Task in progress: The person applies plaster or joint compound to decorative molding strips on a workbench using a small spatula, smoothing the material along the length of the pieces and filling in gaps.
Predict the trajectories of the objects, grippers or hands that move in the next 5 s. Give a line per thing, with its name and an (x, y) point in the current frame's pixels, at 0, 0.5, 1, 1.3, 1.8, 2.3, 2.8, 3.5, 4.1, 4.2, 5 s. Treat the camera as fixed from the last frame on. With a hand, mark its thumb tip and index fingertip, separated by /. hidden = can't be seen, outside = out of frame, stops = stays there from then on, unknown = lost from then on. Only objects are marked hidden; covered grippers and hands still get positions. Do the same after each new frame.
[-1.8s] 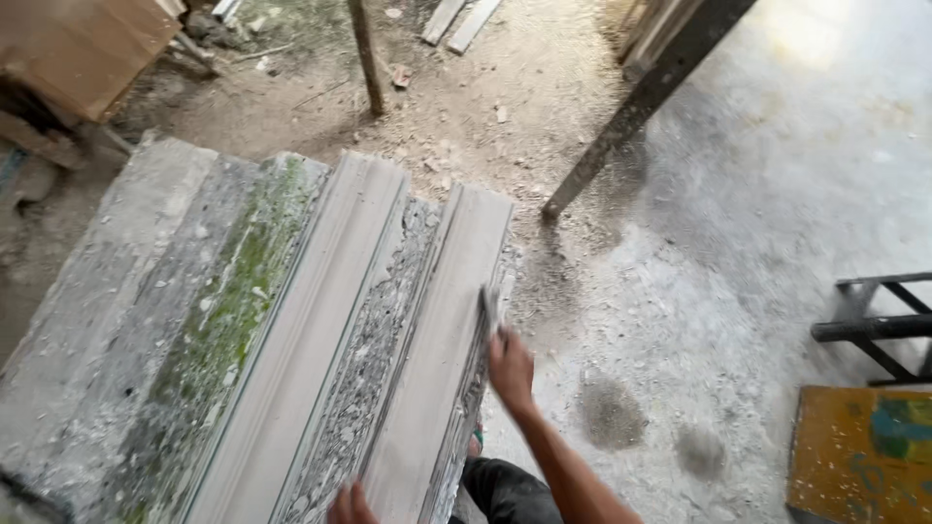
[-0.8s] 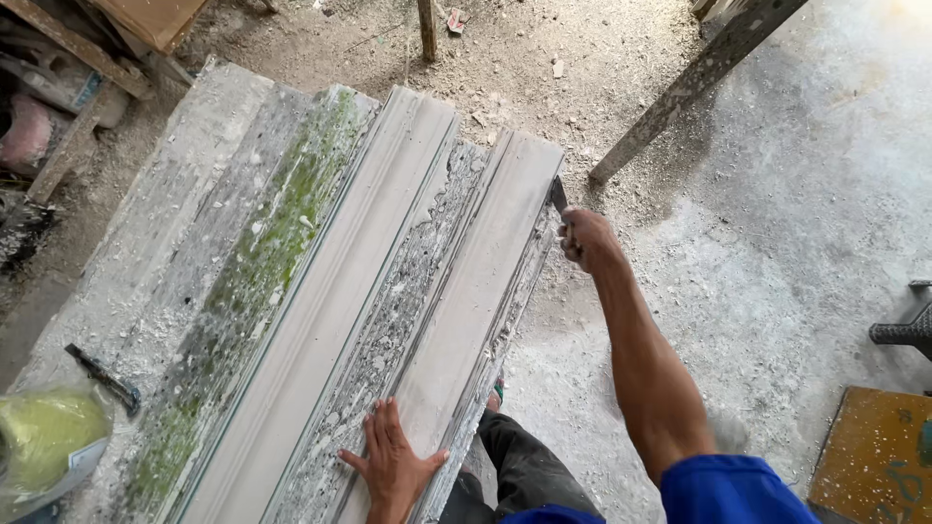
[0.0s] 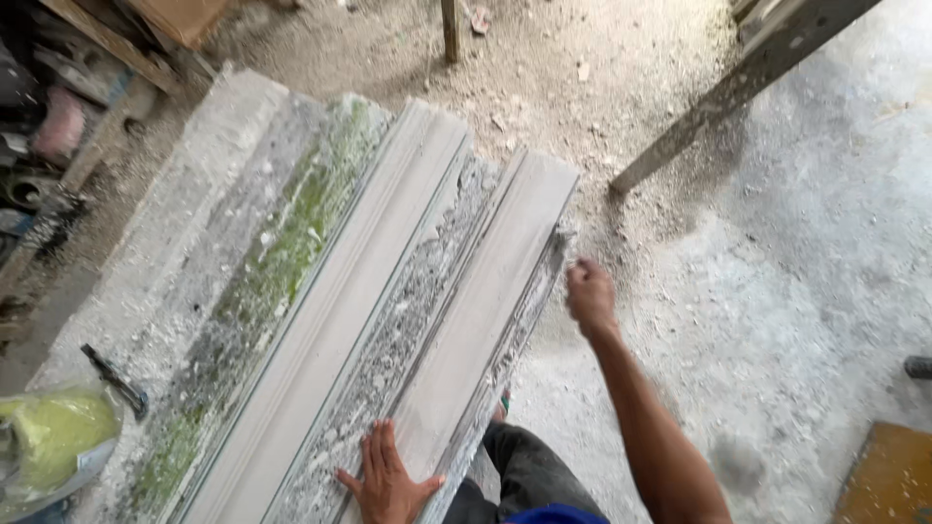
small metal putty knife: (571, 255) (566, 328) (544, 271) (482, 391) (547, 268) (579, 321) (660, 196) (721, 176) (604, 193) (597, 180) (564, 154)
left hand: (448, 487)/(386, 426) (449, 488)/(388, 429) (445, 490)/(391, 430) (449, 485)/(391, 430) (450, 482)/(381, 425) (448, 486)/(388, 428) (448, 490)/(387, 433) (459, 478)/(396, 428) (581, 203)/(521, 164) (583, 200)/(520, 166) (584, 205)/(518, 173)
right hand: (589, 262)/(573, 268) (575, 338)/(564, 339) (541, 293)/(543, 292) (473, 417)/(479, 409) (555, 286)/(555, 281) (593, 328)/(582, 319) (669, 245)/(661, 229) (720, 191)/(715, 168) (626, 192)/(617, 199) (622, 182)/(612, 190) (584, 153)/(588, 174)

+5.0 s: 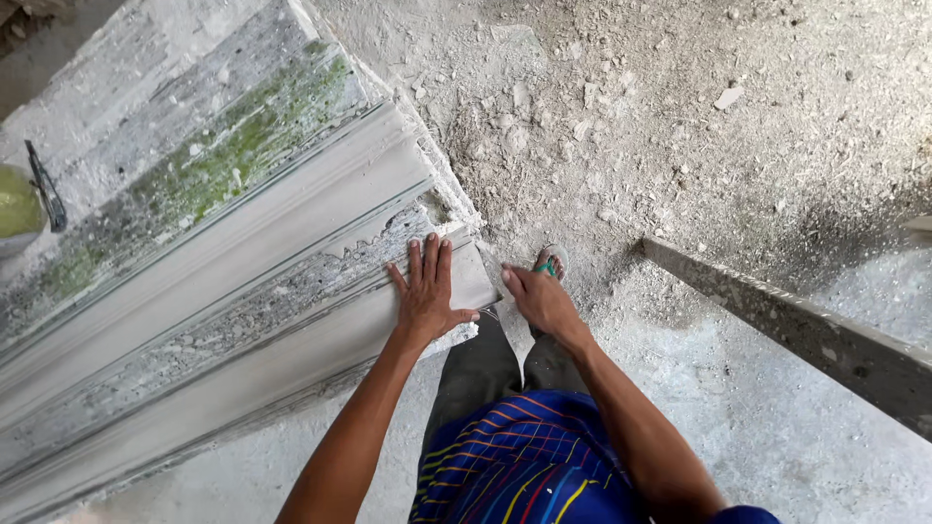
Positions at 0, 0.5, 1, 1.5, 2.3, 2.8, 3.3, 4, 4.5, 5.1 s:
small metal putty knife: (495, 272) (524, 291) (379, 289) (451, 233) (366, 283) (453, 232) (282, 339) (238, 355) (286, 339) (188, 394)
left hand: (481, 329)/(446, 254) (477, 333)/(444, 258) (282, 385)/(259, 407) (267, 387)/(249, 410) (276, 378)/(259, 402) (259, 398)/(249, 410) (271, 381)/(250, 420) (262, 384)/(247, 416) (253, 392)/(242, 422) (161, 460)/(155, 484)
right hand: (506, 291)/(507, 305) (529, 304)/(528, 307) (404, 306)/(400, 292) (476, 268)/(491, 259) (395, 296)/(399, 287) (463, 253)/(472, 231) (286, 347)/(296, 329) (245, 361)/(257, 342) (282, 345)/(290, 330) (180, 405)/(194, 383)

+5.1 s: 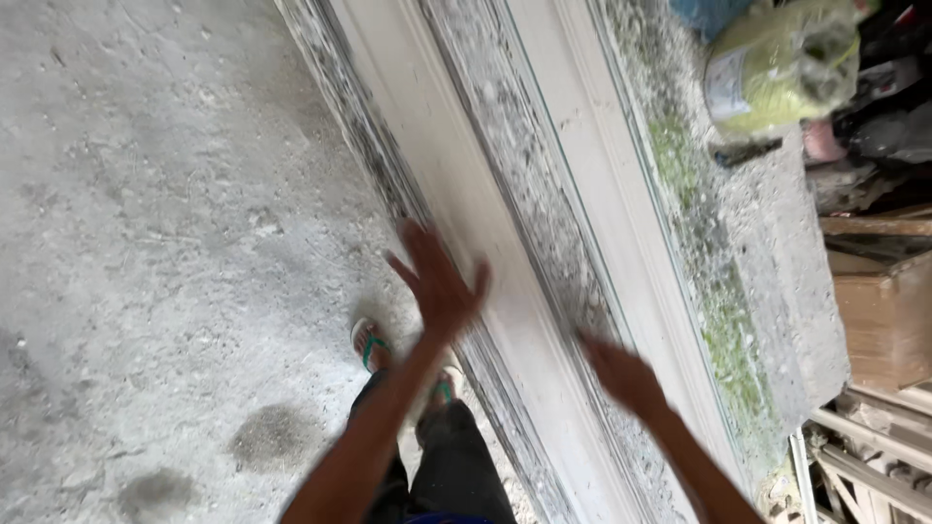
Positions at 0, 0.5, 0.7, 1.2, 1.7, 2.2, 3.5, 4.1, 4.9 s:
small metal putty knife: (578, 335) outside (493, 96) outside outside outside outside outside outside
left hand: (489, 278)/(437, 244) (461, 146)/(390, 95) (420, 101)/(360, 34) outside outside outside outside outside outside
right hand: (583, 345)/(573, 323) outside (484, 94)/(489, 112) outside outside outside outside outside outside

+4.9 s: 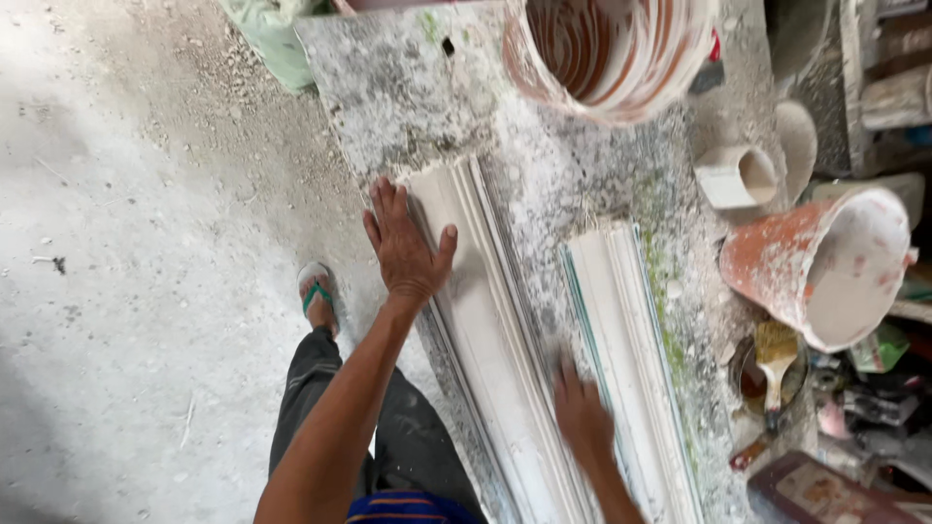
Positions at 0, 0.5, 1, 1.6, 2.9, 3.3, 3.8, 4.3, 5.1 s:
small metal putty knife: (561, 364) (558, 275) (578, 273) (637, 501) outside outside outside outside outside
left hand: (455, 236)/(401, 194) (456, 239)/(405, 195) (472, 237)/(425, 197) (466, 257)/(433, 200) (596, 409)/(613, 363) (651, 508)/(675, 468) (617, 458)/(682, 427) (600, 433)/(676, 413) (591, 426)/(679, 413)
right hand: (554, 380)/(559, 358) (552, 306)/(558, 304) (571, 309)/(560, 321) (628, 508)/(618, 507) outside outside outside outside outside

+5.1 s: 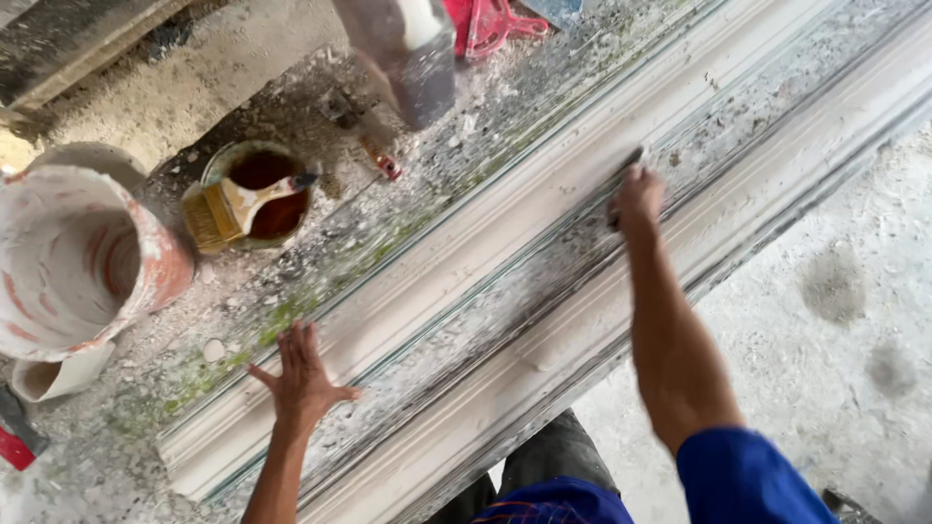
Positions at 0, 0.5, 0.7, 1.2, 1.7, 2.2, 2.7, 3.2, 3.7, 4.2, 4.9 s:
small metal putty knife: (636, 164) (561, 266) (584, 236) (528, 266) (458, 328) (421, 367) (398, 393) (486, 289) (669, 136) (731, 88) (845, 7)
left hand: (362, 402)/(311, 328) (360, 395)/(302, 340) (356, 398)/(290, 350) (338, 417)/(263, 367) (335, 420)/(246, 379) (332, 418)/(238, 386) (321, 421)/(229, 389) (384, 372)/(325, 316) (429, 338)/(386, 276) (432, 350)/(372, 274) unknown
right hand: (625, 173)/(623, 178) (586, 284)/(568, 264) (606, 245)/(606, 237) (557, 276)/(524, 270) (491, 319)/(451, 325) (455, 356)/(415, 362) (421, 394)/(398, 384) (500, 298)/(504, 292) (670, 137)/(668, 144) (710, 139)/(724, 108) (824, 28)/(820, 28)

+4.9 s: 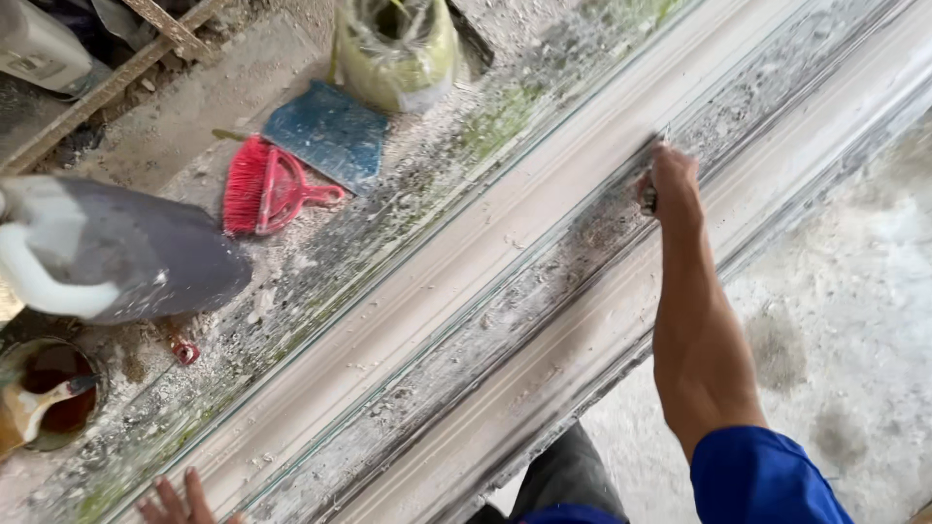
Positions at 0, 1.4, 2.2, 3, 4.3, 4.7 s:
small metal putty knife: (657, 153) (693, 106) (712, 98) (815, 6) (780, 76) (670, 145)
right hand: (640, 172)/(638, 171) (697, 101)/(705, 98) (698, 100)/(691, 115) (802, 43)/(807, 26) (801, 66)/(779, 67) (689, 147)/(667, 153)

